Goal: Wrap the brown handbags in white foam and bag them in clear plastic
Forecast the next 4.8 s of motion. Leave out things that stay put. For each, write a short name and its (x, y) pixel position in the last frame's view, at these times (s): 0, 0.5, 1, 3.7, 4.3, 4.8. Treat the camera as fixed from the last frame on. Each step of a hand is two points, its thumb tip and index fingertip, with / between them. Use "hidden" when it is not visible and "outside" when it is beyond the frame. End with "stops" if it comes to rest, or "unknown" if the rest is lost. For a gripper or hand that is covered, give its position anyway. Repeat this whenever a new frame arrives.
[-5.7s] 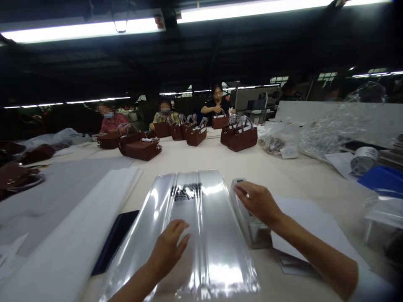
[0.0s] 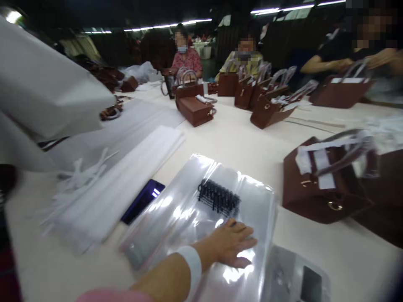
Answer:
brown handbag: (383, 201) (398, 289) (217, 299) outside outside (132, 296)
left hand: (251, 267)/(257, 242) (236, 223)/(247, 214) outside/(126, 249) outside outside outside

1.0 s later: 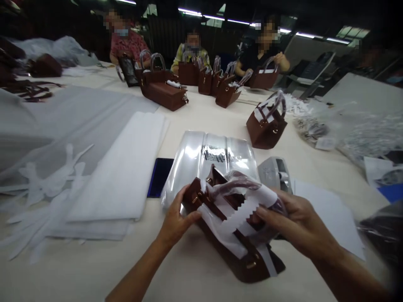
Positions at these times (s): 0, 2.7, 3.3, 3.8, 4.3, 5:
brown handbag: (233, 228) (226, 246) (218, 281) (186, 242) stops
white foam sheet: hidden (206, 233) (206, 233) (206, 233) (216, 206) hidden
left hand: (199, 211)/(189, 185) outside outside outside unknown

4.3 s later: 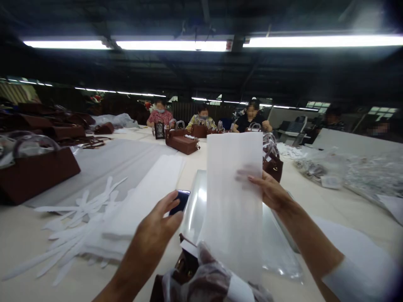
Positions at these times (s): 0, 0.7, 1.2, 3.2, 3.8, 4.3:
brown handbag: (205, 281) (205, 281) outside (214, 266) (220, 281) (196, 282)
white foam sheet: (234, 201) (246, 215) (244, 250) outside (247, 215) (239, 211)
right hand: (249, 179)/(245, 170) (244, 215)/(242, 188) (269, 246)/(259, 247) (261, 268)/(257, 246) (267, 244)/(262, 234) outside

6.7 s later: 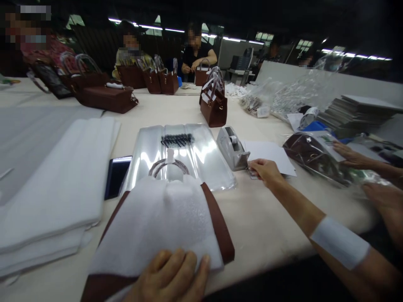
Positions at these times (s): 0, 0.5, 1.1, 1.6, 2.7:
brown handbag: (159, 244) (156, 245) (162, 242) (152, 272) (149, 268)
white foam sheet: (158, 233) (155, 231) (159, 228) (144, 248) (147, 260)
right hand: (246, 163)/(250, 168) (213, 278)/(208, 281) (212, 300)/(227, 288) (116, 290)/(122, 230) outside

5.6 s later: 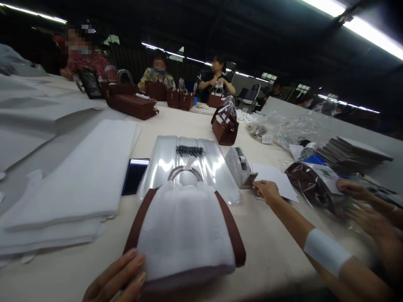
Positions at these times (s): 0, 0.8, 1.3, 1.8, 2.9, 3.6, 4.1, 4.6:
brown handbag: (186, 231) (189, 235) (188, 237) (188, 233) (208, 208) (216, 243) (209, 211) (212, 214)
white foam sheet: (186, 232) (187, 230) (188, 237) (188, 233) (207, 216) (218, 239) (210, 211) (212, 214)
white cardboard sheet: (277, 180) (277, 180) (277, 180) (277, 180) (277, 180) (277, 180) (277, 180) (287, 170)
left hand: (135, 281)/(147, 279) (143, 290)/(146, 290) (139, 300)/(155, 279) (139, 299)/(160, 301) outside/(131, 287) (212, 245)/(208, 206) (205, 242)/(209, 209) (206, 245)/(210, 209)
right hand: (255, 176)/(255, 181) (144, 278)/(145, 290) (161, 292)/(160, 289) (222, 238)/(217, 232) (202, 169)/(206, 161) outside/(236, 267) (272, 197)/(271, 184) (302, 184)/(301, 183)

